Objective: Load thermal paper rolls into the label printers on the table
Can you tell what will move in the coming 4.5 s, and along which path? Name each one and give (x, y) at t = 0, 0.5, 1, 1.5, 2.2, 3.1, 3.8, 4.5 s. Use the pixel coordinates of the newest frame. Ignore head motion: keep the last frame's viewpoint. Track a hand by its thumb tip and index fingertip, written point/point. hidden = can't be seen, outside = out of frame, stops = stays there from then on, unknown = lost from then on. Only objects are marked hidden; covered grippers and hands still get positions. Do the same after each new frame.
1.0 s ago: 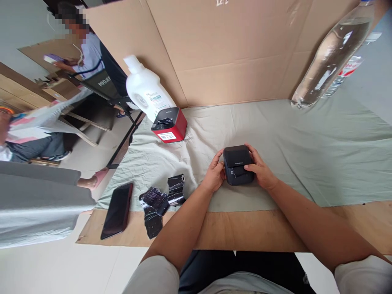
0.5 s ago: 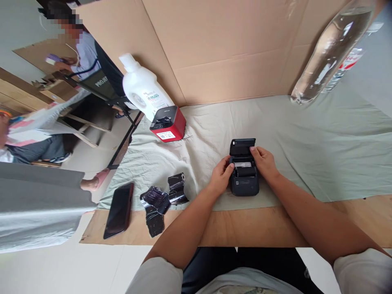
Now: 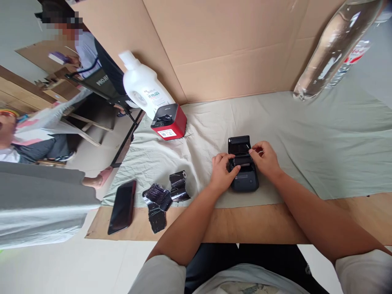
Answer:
white paper roll with short dark tail: (243, 162) (241, 160) (205, 181) (194, 196) stops
black paper roll with long tail: (157, 201) (157, 201) (157, 201) (157, 203) (155, 193) (247, 167) (247, 169) (246, 179)
left hand: (238, 167)/(235, 157) (238, 165)/(237, 158) (200, 183)/(205, 177) (157, 190)/(160, 181) (159, 193)/(155, 185) (250, 166)/(251, 156) (246, 166)/(245, 159) (218, 149)/(222, 142)
right hand: (249, 151)/(250, 150) (244, 158)/(241, 159) (236, 172)/(234, 170) (237, 171)/(234, 171) (237, 170)/(235, 172) (243, 166)/(243, 142) (243, 168)/(239, 147) (268, 139)/(257, 139)

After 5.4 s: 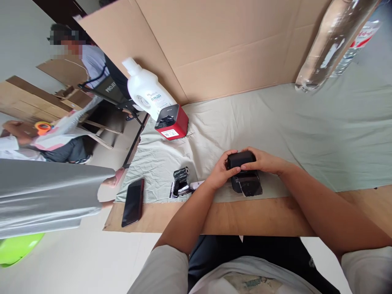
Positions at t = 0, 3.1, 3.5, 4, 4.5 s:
black label printer: (243, 171) (317, 97) stops
red and black label printer: (172, 123) (237, 146) (236, 143) (236, 145) (236, 148)
left hand: (242, 168)/(237, 152) (222, 151)/(222, 131) (225, 157)/(216, 129) (226, 155)/(217, 128) (225, 143)/(220, 134)
right hand: (239, 167)/(238, 157) (240, 144)/(241, 131) (243, 157)/(248, 124) (245, 156)/(251, 123) (244, 147)/(246, 129)

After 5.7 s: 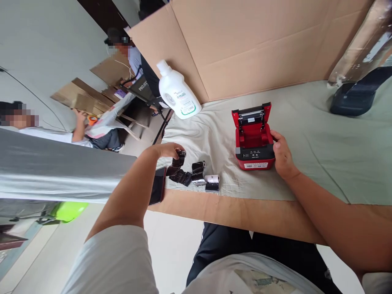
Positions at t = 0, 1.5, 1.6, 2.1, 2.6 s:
black paper roll: (179, 158) (252, 144) (251, 144) (253, 147) hidden
left hand: (180, 160)/(186, 155) (258, 144)/(259, 139) (259, 139)/(260, 139) (245, 134)/(247, 125) (247, 152)/(246, 141)
right hand: (277, 143)/(270, 132) (258, 160)/(257, 151) (255, 160)/(256, 154) (254, 162)/(253, 157) (249, 162)/(260, 141)

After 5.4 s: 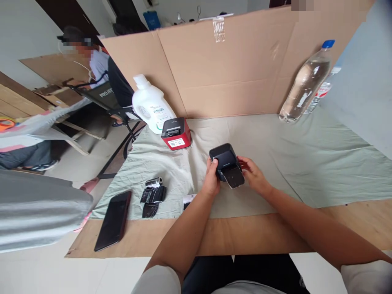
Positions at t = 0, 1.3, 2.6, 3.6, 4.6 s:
black label printer: (225, 163) (237, 165) (241, 179) (244, 183) (240, 184)
black paper roll with long tail: hidden hidden (239, 179) (242, 180) (175, 201)
right hand: (237, 170)/(235, 156) (236, 170)/(241, 151) (245, 159)/(249, 171) (242, 161)/(243, 170) (242, 160)/(245, 170)

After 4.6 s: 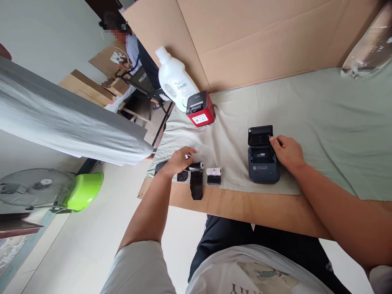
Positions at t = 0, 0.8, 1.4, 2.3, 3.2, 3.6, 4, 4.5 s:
black paper roll with white core: (186, 158) (184, 167) (184, 158) (264, 155) (264, 156) hidden hidden hidden
black paper roll: hidden (194, 155) (204, 158) stops
left hand: (192, 163)/(197, 156) (190, 156)/(189, 147) (188, 152)/(189, 149) (263, 159)/(264, 151) (256, 147)/(255, 145) (242, 141)/(246, 138) (257, 151)/(254, 145) (255, 146)/(249, 139)
right hand: (270, 135)/(273, 147) (270, 136)/(271, 147) (270, 137)/(271, 147) (270, 138)/(270, 146) (271, 137)/(269, 145) (284, 128)/(272, 143) (267, 140)/(269, 149) (259, 147)/(261, 139)

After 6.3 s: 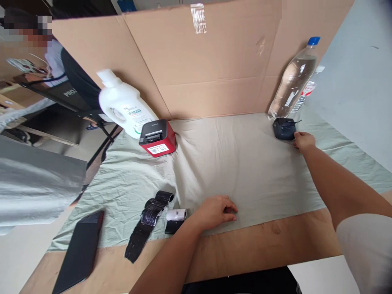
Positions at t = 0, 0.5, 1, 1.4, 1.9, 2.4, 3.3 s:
red and black label printer: (158, 138) (158, 138) (165, 140) (219, 159) (233, 180) (231, 178) (235, 181)
left hand: (236, 219)/(238, 214) (161, 154)/(163, 155) (152, 138)/(154, 134) (204, 167)/(201, 153) (212, 185)/(205, 171) (219, 187)/(218, 156) (230, 175)/(236, 172)
right hand: (295, 129)/(291, 136) (195, 164)/(196, 160) unknown

